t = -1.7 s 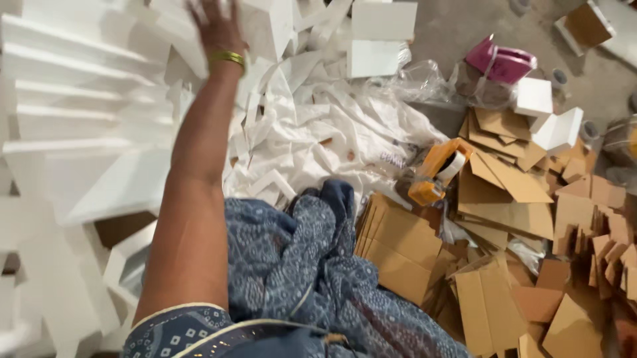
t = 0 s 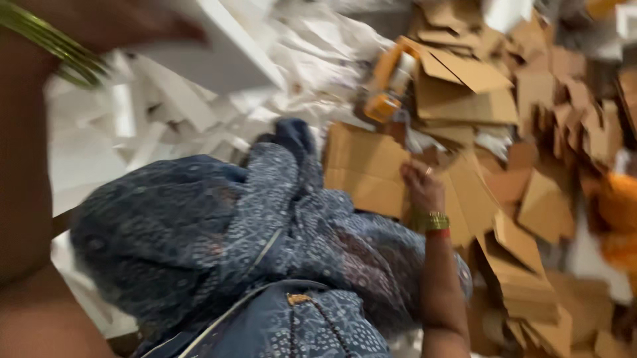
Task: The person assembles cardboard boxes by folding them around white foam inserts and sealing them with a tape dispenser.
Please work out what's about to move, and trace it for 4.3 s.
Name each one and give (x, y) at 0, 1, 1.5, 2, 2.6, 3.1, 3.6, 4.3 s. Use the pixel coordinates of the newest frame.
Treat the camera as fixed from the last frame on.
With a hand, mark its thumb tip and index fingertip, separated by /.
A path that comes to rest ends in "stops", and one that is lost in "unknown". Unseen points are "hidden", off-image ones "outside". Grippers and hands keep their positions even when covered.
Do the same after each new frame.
white L-shaped foam insert: (214, 48) (505, 158) (392, 160) (349, 151) (354, 151) (354, 153) (356, 151) (348, 156)
creased brown cardboard sheet: (366, 168) (364, 167) (344, 145) (359, 125) (354, 120) (356, 121) (362, 121) (358, 131)
left hand: (230, 70)/(232, 18) (341, 175)/(355, 145) (346, 111)/(355, 113) (356, 129)/(351, 126) (344, 111)/(341, 113) (334, 118)/(335, 134) (338, 140)/(340, 130) (323, 148)/(326, 129)
right hand: (405, 172)/(409, 164) (487, 178)/(510, 178) (416, 175)/(432, 165) (366, 152)/(368, 130) (367, 148)/(373, 128) (367, 148)/(374, 128) (366, 149)/(374, 126) (368, 159)/(379, 157)

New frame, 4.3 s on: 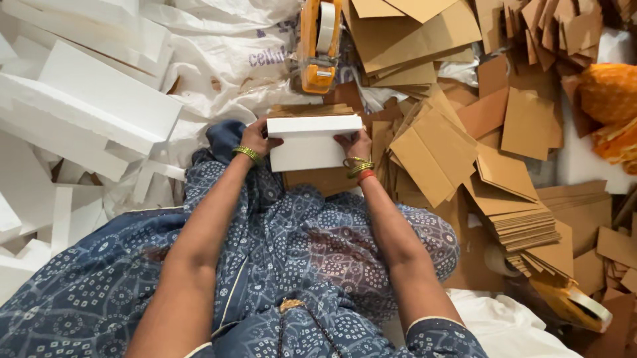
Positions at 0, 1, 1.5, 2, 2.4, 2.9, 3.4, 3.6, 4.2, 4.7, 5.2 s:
white L-shaped foam insert: (313, 141) (316, 135) (315, 136) (316, 137) (317, 136) (321, 122) (323, 119) (320, 121) (303, 117) (307, 117) (308, 114)
creased brown cardboard sheet: (434, 154) (434, 154) (439, 142) (439, 135) (428, 144) (308, 166) (305, 150) (315, 149) (306, 148) (303, 139) (300, 134)
left hand: (282, 143)/(278, 119) (289, 125)/(298, 111) (288, 126)/(298, 109) (289, 126)/(299, 109) (290, 126)/(299, 112) (295, 121)/(310, 108) (302, 115)/(305, 111) (298, 120)/(303, 113) (305, 120)/(310, 111) stops
right hand: (336, 136)/(348, 129) (405, 151)/(439, 106) (402, 177)/(428, 124) (412, 159)/(441, 118) (418, 158)/(450, 110) (336, 149)/(338, 149) (322, 131)/(318, 125) (346, 121)/(361, 94) (323, 126)/(331, 112) (353, 68)/(352, 67) (347, 88)/(343, 91)

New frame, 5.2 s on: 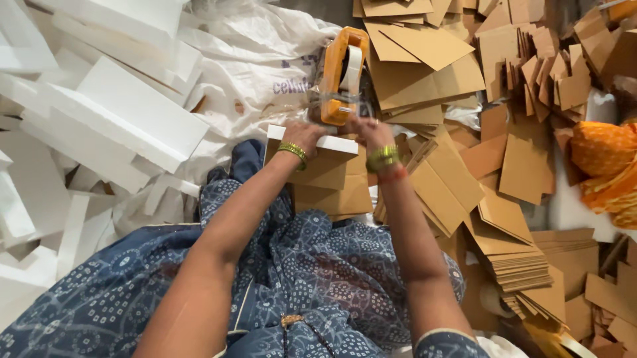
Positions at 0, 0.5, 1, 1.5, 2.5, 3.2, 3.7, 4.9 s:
white L-shaped foam insert: (317, 142) (317, 143) (317, 147) (319, 149) (307, 143) (355, 154) (357, 148) (351, 152)
creased brown cardboard sheet: (318, 167) (314, 167) (316, 172) (319, 174) (305, 168) (347, 179) (340, 171) (343, 177)
left hand: (314, 145)/(322, 138) (312, 145)/(324, 139) (311, 150)/(324, 142) (313, 149)/(326, 143) (279, 146)/(281, 128) (325, 155)/(331, 141) (318, 148)/(329, 135) (329, 161)/(326, 145)
right hand: (357, 121)/(353, 124) (335, 163)/(335, 158) (362, 131)/(363, 128) (345, 114)/(345, 123) (333, 158)/(341, 142) (352, 95)/(349, 98) (336, 162)/(332, 161) (341, 112)/(339, 120)

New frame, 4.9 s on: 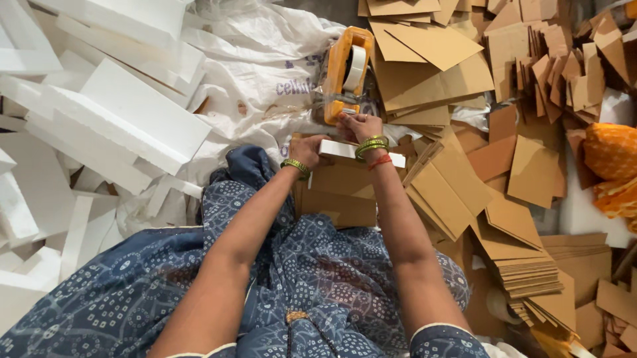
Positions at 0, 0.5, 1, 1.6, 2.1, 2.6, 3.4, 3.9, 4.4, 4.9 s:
white L-shaped foam insert: (353, 153) (356, 150) (352, 156) (326, 144) (324, 140) (323, 138) (322, 145) (325, 145) (327, 148) (326, 152)
left hand: (332, 162)/(328, 146) (335, 158)/(328, 130) (327, 159)/(327, 138) (317, 152)/(322, 136) (319, 131)/(329, 131) (314, 143)/(325, 133) (310, 148)/(323, 138) (320, 151)/(332, 138) (321, 149)/(326, 142) (291, 147)/(300, 134)
right hand: (342, 113)/(341, 121) (346, 138)/(347, 131) (346, 168)/(348, 150) (362, 180)/(373, 184) (344, 95)/(347, 103) (349, 162)/(348, 163) (351, 118)/(348, 123) (349, 125)/(347, 127) (357, 139)/(359, 131) (348, 168)/(356, 137)

